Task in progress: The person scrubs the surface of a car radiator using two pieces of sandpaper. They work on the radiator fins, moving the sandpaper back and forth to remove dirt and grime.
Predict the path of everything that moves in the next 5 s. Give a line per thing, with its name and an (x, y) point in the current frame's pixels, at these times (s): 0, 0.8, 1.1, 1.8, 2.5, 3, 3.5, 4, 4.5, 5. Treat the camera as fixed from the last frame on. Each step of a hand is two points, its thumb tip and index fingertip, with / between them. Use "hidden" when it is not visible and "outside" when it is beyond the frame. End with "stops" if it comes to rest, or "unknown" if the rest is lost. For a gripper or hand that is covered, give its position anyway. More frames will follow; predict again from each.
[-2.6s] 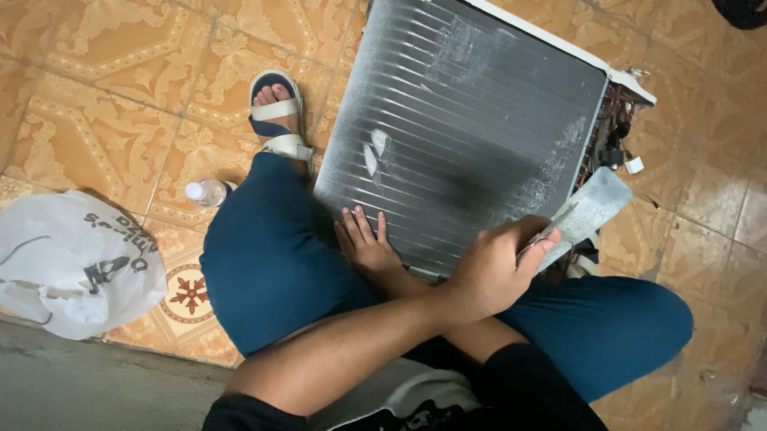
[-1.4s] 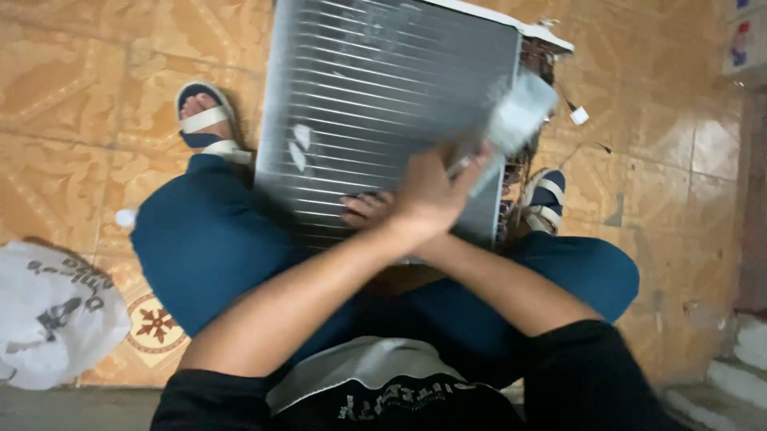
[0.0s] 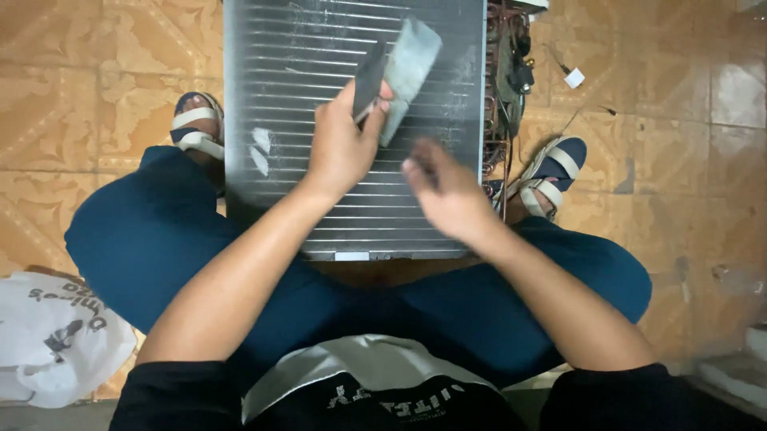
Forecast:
wide grey sanding strip: (407, 77) (430, 91) (489, 118) (499, 119) (479, 142) (460, 144) (476, 135) stops
narrow grey sanding strip with label: (369, 81) (288, 106) (326, 143) (416, 149) (420, 147) (420, 153) (424, 157) (431, 136) (432, 138) (435, 141)
left hand: (381, 108)/(387, 97) (319, 124)/(320, 124) (332, 152)/(334, 156) (419, 159)/(416, 138) (422, 160)/(418, 144) (425, 167)/(420, 161) (428, 165)/(420, 169) (435, 143)/(422, 140) (436, 147)/(423, 145) (436, 150)/(427, 147)
right hand: (407, 166)/(416, 146) (434, 115)/(429, 105) (513, 139)/(507, 123) (512, 146)/(508, 113) (492, 166)/(485, 138) (469, 158)/(474, 140) (481, 138)/(493, 145) (485, 137)/(491, 132) stops

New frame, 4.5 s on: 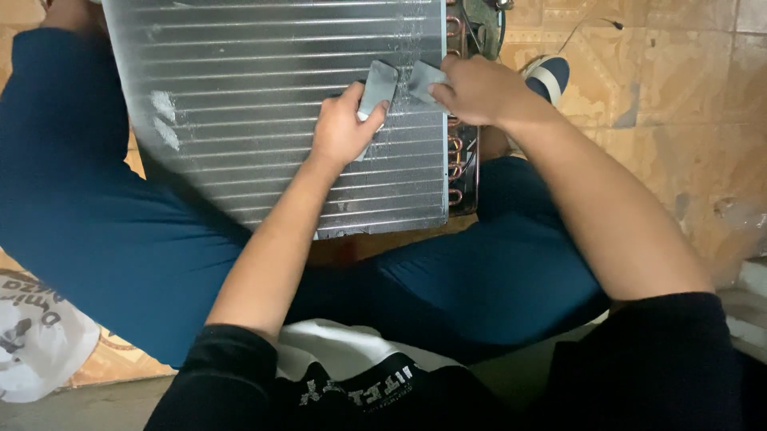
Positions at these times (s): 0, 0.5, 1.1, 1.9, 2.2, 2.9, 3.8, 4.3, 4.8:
wide grey sanding strip: (427, 83) (426, 85) (425, 84) (427, 72) (430, 71) (431, 77) (426, 74) (422, 75) (425, 56)
left hand: (381, 107)/(368, 105) (383, 111)/(372, 107) (382, 111)/(372, 106) (383, 110)/(370, 107) (384, 110)/(370, 105) (377, 102)/(365, 106) (383, 102)/(374, 105) (383, 102)/(376, 102) (379, 81)/(377, 70)
right hand: (436, 87)/(452, 81) (435, 88)/(448, 82) (433, 91)/(448, 80) (435, 80)/(446, 73) (437, 75)/(451, 72) (443, 85)/(447, 72) (436, 78)/(439, 65) (432, 79)/(435, 66) (433, 61)/(433, 47)

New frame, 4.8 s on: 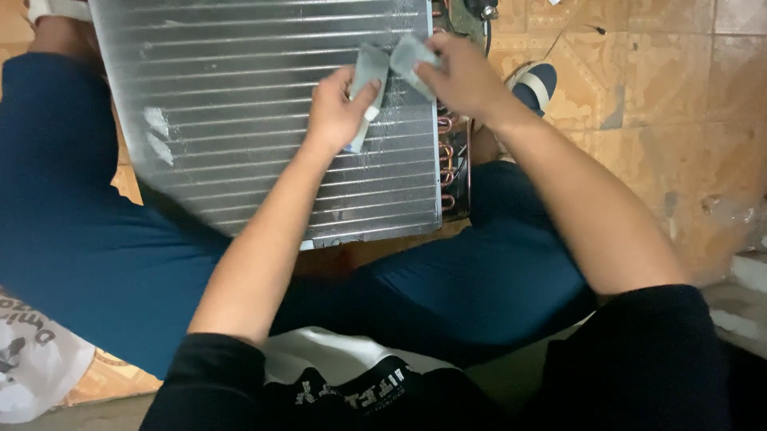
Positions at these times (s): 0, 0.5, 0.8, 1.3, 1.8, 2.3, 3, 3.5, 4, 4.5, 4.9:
wide grey sanding strip: (415, 63) (424, 73) (418, 81) (415, 94) (428, 83) (436, 75) (437, 81) (439, 72) (435, 67) (432, 82) (431, 83)
narrow grey sanding strip with label: (367, 93) (343, 96) (345, 99) (349, 95) (336, 104) (332, 113) (348, 91) (353, 78) (373, 101) (382, 100) (387, 102)
left hand: (372, 88)/(369, 78) (347, 92)/(338, 93) (349, 97)/(340, 97) (348, 106)/(333, 67) (397, 142)/(387, 105) (420, 145)/(399, 100) (354, 116)/(330, 70) (344, 101)/(344, 84) (366, 109)/(365, 109) (377, 106)/(373, 105) (380, 105)/(378, 116)
right hand: (422, 68)/(422, 54) (423, 89)/(434, 61) (421, 103)/(426, 73) (418, 106)/(424, 84) (432, 91)/(441, 71) (437, 85)/(449, 64) (436, 97)/(448, 70) (452, 103)/(438, 52) (448, 87)/(431, 47) (439, 90)/(437, 70) (438, 91)/(441, 77)

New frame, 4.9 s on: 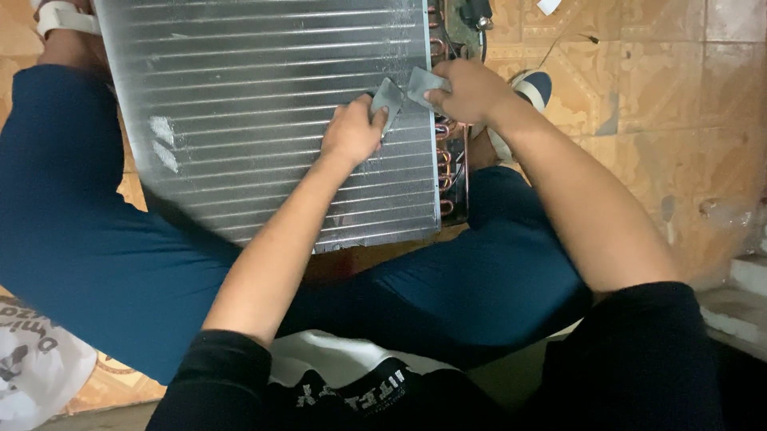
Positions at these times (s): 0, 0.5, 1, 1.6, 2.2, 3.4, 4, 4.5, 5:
wide grey sanding strip: (428, 89) (425, 90) (424, 89) (409, 110) (415, 111) (439, 78) (429, 92) (455, 66) (473, 55)
narrow grey sanding strip with label: (385, 108) (385, 108) (332, 93) (363, 130) (371, 128) (301, 109) (349, 105) (210, 58) (143, 82)
left hand: (378, 110)/(376, 122) (377, 112)/(376, 117) (327, 101)/(316, 100) (356, 138)/(349, 134) (366, 133)/(356, 130) (298, 114)/(279, 113) (343, 119)/(329, 87) (205, 78)/(181, 47) (99, 33)/(112, 64)
right hand: (434, 97)/(438, 83) (431, 99)/(435, 79) (429, 97)/(432, 82) (411, 118)/(424, 106) (419, 120)/(431, 107) (439, 85)/(454, 80) (422, 103)/(440, 102) (435, 91)/(463, 75) (457, 70)/(478, 74)

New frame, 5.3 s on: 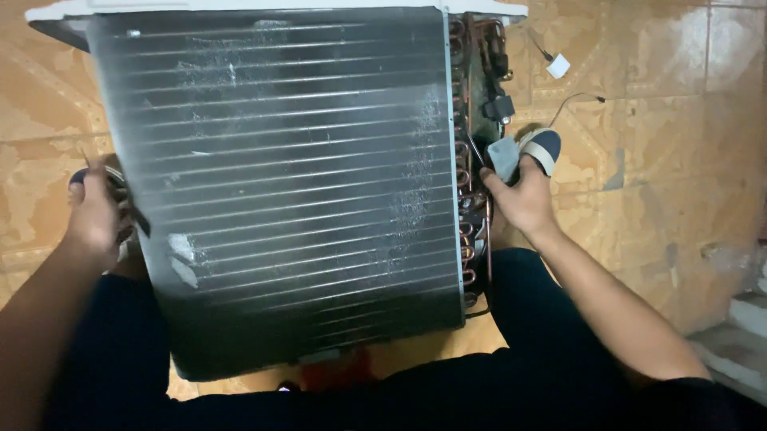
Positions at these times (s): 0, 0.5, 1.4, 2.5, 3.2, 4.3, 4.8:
wide grey sanding strip: (503, 159) (484, 173) (481, 209) (480, 154) (447, 144) (437, 140) (437, 141)
narrow grey sanding strip with label: (120, 198) (137, 218) (136, 247) (393, 158) (386, 171) stops
left hand: (91, 164)/(82, 181) (104, 175)/(127, 179) (99, 205)/(130, 216) (397, 162)/(380, 155) (399, 161)/(384, 154) stops
right hand: (488, 174)/(505, 165) (478, 197)/(495, 186) (476, 226)/(491, 197) (483, 158)/(493, 156) (449, 144)/(455, 146) (440, 139)/(452, 141) (440, 137)/(451, 141)

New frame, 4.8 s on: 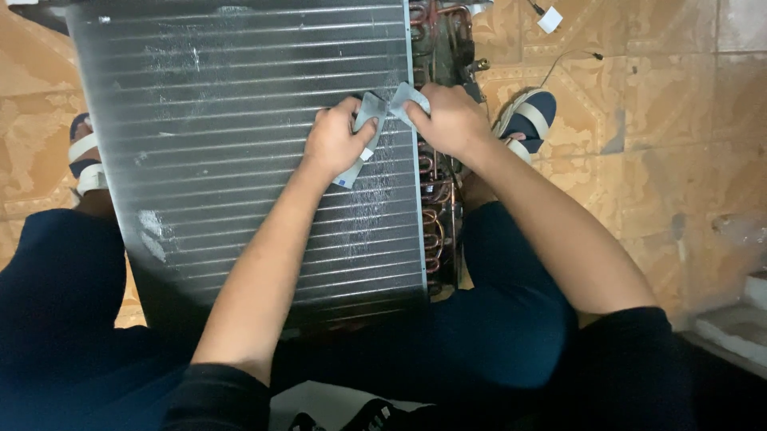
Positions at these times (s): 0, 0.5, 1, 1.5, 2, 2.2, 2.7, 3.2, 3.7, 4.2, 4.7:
wide grey sanding strip: (410, 105) (408, 105) (404, 104) (441, 91) (426, 110) (425, 108) (424, 107) (423, 107) (423, 104) (464, 90) (426, 117)
right hand: (411, 102)/(425, 106) (410, 105)/(425, 106) (408, 105)/(422, 108) (441, 90)/(458, 91) (426, 108)/(440, 110) (423, 108)/(439, 110) (424, 106)/(438, 108) (425, 105)/(437, 109) (427, 97)/(424, 85) (464, 75)/(463, 78) (426, 116)/(430, 109)

